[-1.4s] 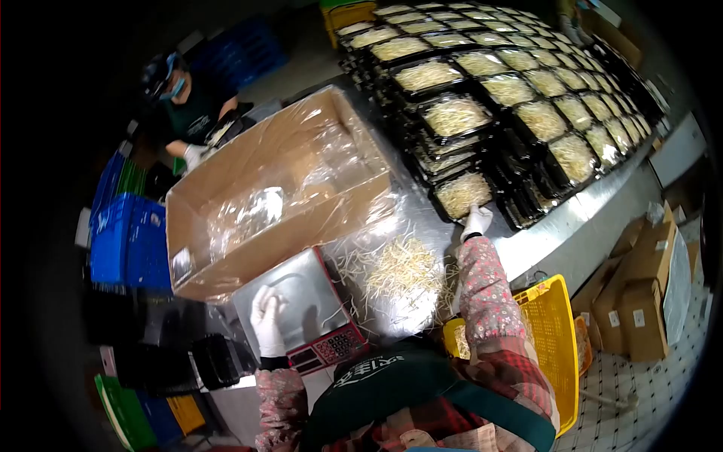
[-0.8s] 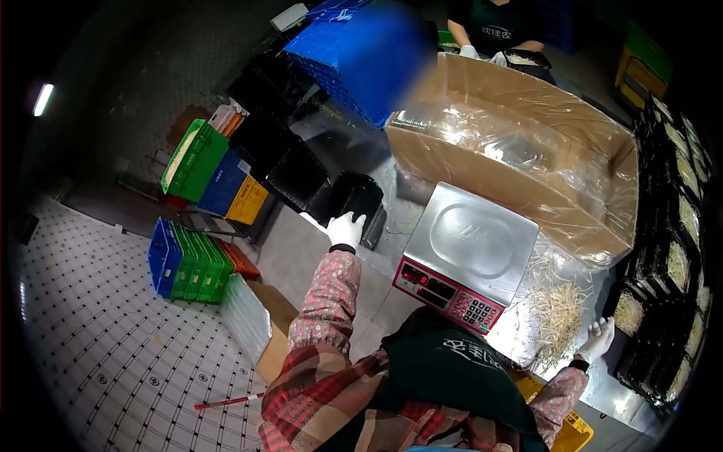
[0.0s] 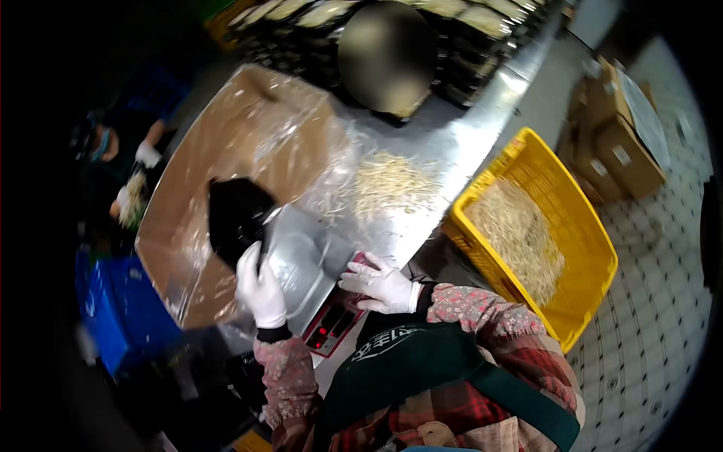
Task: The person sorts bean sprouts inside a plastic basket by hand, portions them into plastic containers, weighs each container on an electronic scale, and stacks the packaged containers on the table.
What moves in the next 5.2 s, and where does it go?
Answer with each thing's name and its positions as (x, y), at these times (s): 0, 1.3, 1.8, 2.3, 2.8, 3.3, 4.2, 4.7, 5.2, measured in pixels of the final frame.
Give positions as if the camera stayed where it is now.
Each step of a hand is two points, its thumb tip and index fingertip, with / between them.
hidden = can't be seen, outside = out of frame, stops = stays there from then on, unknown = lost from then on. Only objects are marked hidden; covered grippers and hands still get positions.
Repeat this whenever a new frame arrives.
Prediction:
black plastic tray: (239, 219) (404, 169) stops
bunch of bean sprouts: (515, 235) (511, 215) (509, 214) (543, 207) (548, 233) (534, 239) (538, 219) (528, 233) (528, 225)
left hand: (262, 257)/(256, 247) (492, 206)/(466, 200) (489, 205)/(465, 205) (516, 194)/(513, 210) (519, 220)/(519, 208) (509, 255)/(511, 246) (510, 203)/(509, 215) (488, 215)/(484, 213) (511, 213)/(497, 215)
right hand: (362, 306)/(344, 284) (516, 218)/(532, 220) (518, 218)/(529, 225) (547, 205)/(547, 215) (565, 236)/(567, 236) (531, 270)/(533, 256) (536, 236)/(534, 228) (556, 251)/(554, 251) (536, 229)/(542, 244)

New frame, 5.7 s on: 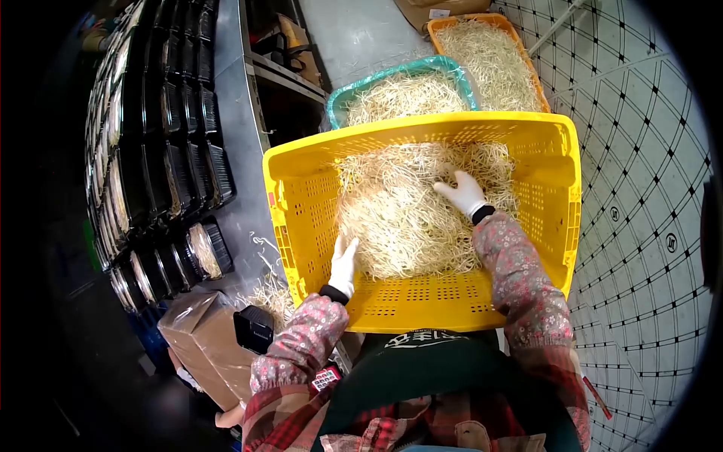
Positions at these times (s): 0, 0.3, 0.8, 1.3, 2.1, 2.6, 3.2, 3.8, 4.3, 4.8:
bunch of bean sprouts: (398, 221) (385, 214) (397, 210) (420, 213) (425, 216) (431, 204) (424, 221) (423, 225) (423, 228) (412, 220)
left hand: (355, 239)/(341, 234) (380, 212)/(364, 218) (402, 225)/(403, 217) (390, 221)/(387, 218) (410, 217)/(407, 216) (416, 201)/(415, 202) (380, 219)/(362, 199) (418, 256)/(403, 210) (404, 259)/(395, 222) (401, 294)/(425, 251)
right hand: (435, 185)/(451, 173) (392, 213)/(415, 185) (419, 225)/(423, 198) (473, 191)/(477, 181) (457, 207)/(477, 183) (444, 200)/(462, 188) (441, 184)/(450, 157) (447, 244)/(434, 193) (456, 219)/(433, 194) (437, 223)/(421, 185)

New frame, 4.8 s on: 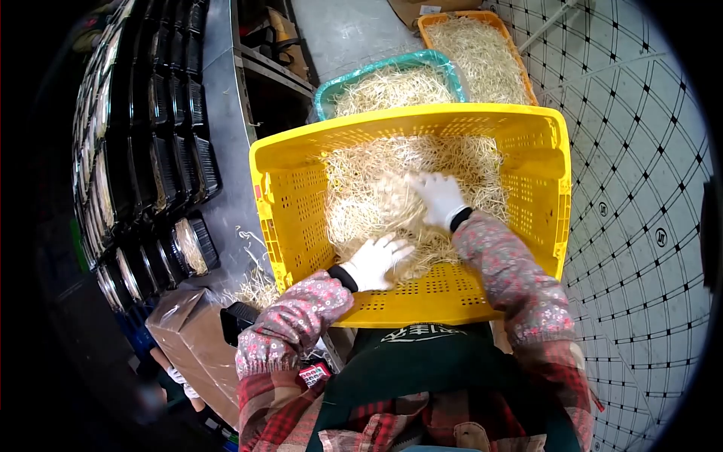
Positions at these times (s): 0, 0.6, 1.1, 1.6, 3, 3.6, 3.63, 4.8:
black plastic tray: (238, 323) (238, 323) (238, 323) (238, 323) (243, 329) (255, 414) (257, 414) (261, 415)
bunch of bean sprouts: (400, 212) (417, 211) (413, 196) (387, 224) (348, 248) (250, 419) (252, 421) (257, 413)
left hand: (389, 288)/(413, 244) (405, 230)/(397, 196) (385, 245)/(396, 225) (380, 226)/(369, 216) (237, 349)/(238, 342) (255, 420)/(243, 420) (257, 420)/(247, 418) (266, 419)/(254, 419)
right hand: (425, 215)/(409, 177) (444, 215)/(433, 181) (430, 201)/(432, 179) (395, 238)/(399, 177) (373, 261)/(334, 208) (253, 420)/(239, 420) (255, 421)/(241, 421) (241, 404)/(238, 398)

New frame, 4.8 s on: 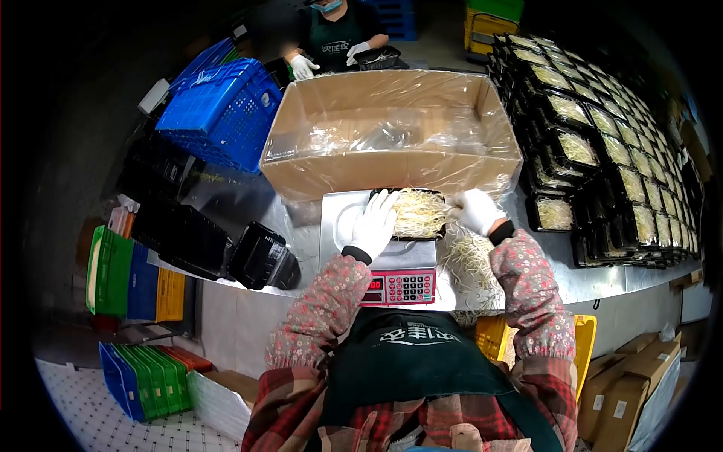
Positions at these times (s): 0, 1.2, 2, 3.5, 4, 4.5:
black plastic tray: (407, 215) (407, 214) (406, 213) (406, 215) (393, 220) (376, 210)
bunch of bean sprouts: (416, 214) (416, 214) (401, 213) (418, 218) (400, 220) (388, 211)
left hand: (392, 214)/(393, 192) (409, 212)/(411, 187) (388, 225)/(371, 189) (407, 211)/(406, 195) (386, 211)/(384, 194) (380, 198)/(382, 189)
right hand: (450, 212)/(453, 209) (441, 220)/(442, 214) (417, 208)/(414, 197) (421, 184)/(423, 180) (467, 188)/(470, 183) (401, 209)/(402, 189)

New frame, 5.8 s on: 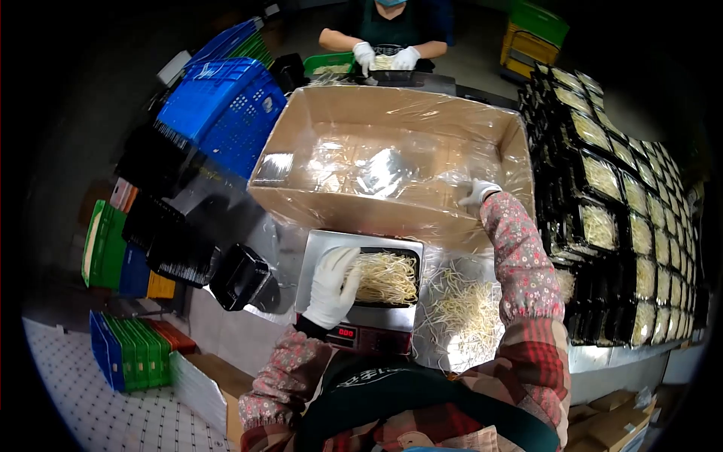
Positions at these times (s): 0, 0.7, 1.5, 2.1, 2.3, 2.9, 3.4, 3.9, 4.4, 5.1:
clear plastic lid: hidden hidden hidden hidden hidden (471, 164) (477, 178) (450, 182) (410, 176) (467, 164)
left hand: (356, 272)/(354, 251) (297, 309)/(295, 297) (310, 307)/(312, 297) (291, 315)/(293, 306) (276, 322)/(278, 314) (283, 319)/(285, 311) (289, 313)/(291, 305) (281, 316)/(282, 309) (261, 327)/(260, 319) (280, 288)/(279, 271)
right hand: (460, 206)/(475, 181) (481, 201)/(473, 189) (504, 182)/(503, 163) (496, 171)/(502, 161) (478, 159)/(493, 159) (471, 167)/(484, 166) (493, 187)/(484, 176) (457, 189)/(453, 163) (419, 173)/(413, 169) (494, 148)/(493, 142)

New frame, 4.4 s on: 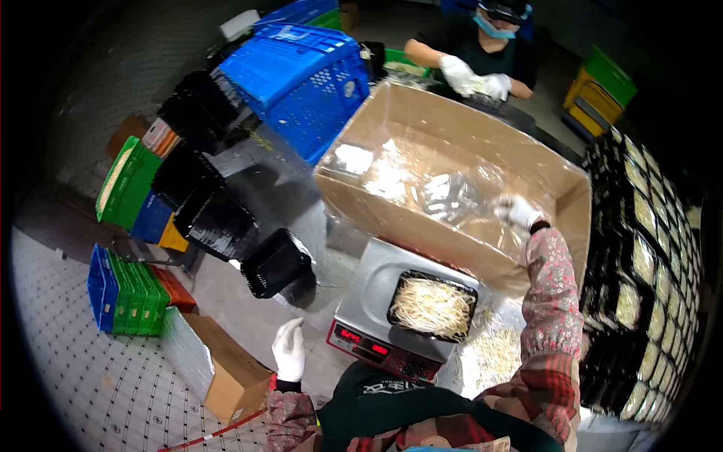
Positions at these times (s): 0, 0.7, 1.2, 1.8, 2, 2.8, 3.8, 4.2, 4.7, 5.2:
black plastic tray: (433, 306) (433, 306) (433, 306) (434, 304) (435, 308) (533, 366) (587, 338) (581, 342) stops
black plastic tray: (276, 263) (276, 263) (276, 263) (276, 263) (276, 263) (276, 263) (276, 263) (276, 258) (318, 199) (513, 340)
clear plastic lid: (483, 210) (548, 221) (438, 306) (433, 297) (434, 301) (530, 361) (587, 337) (582, 341) stops
bunch of bean sprouts: (433, 306) (433, 306) (433, 306) (433, 305) (435, 308) (532, 366) (587, 338) (582, 342) stops
left hand: (298, 330)/(300, 321) (342, 303)/(345, 284) (406, 299)/(409, 290) (407, 275)/(413, 268) (392, 304)/(391, 296) (479, 350)/(486, 331) (281, 279)/(264, 265) (285, 279)/(281, 274) (330, 241)/(321, 234) (495, 357)/(512, 354)
right hand: (495, 212)/(490, 206) (578, 217)/(577, 210) (481, 322)/(480, 315) (470, 288)/(468, 291) (467, 329)/(470, 333) (551, 377)/(556, 372) (584, 331)/(600, 327) (591, 339)/(609, 336) (384, 364)/(392, 336) (428, 431)/(445, 426)

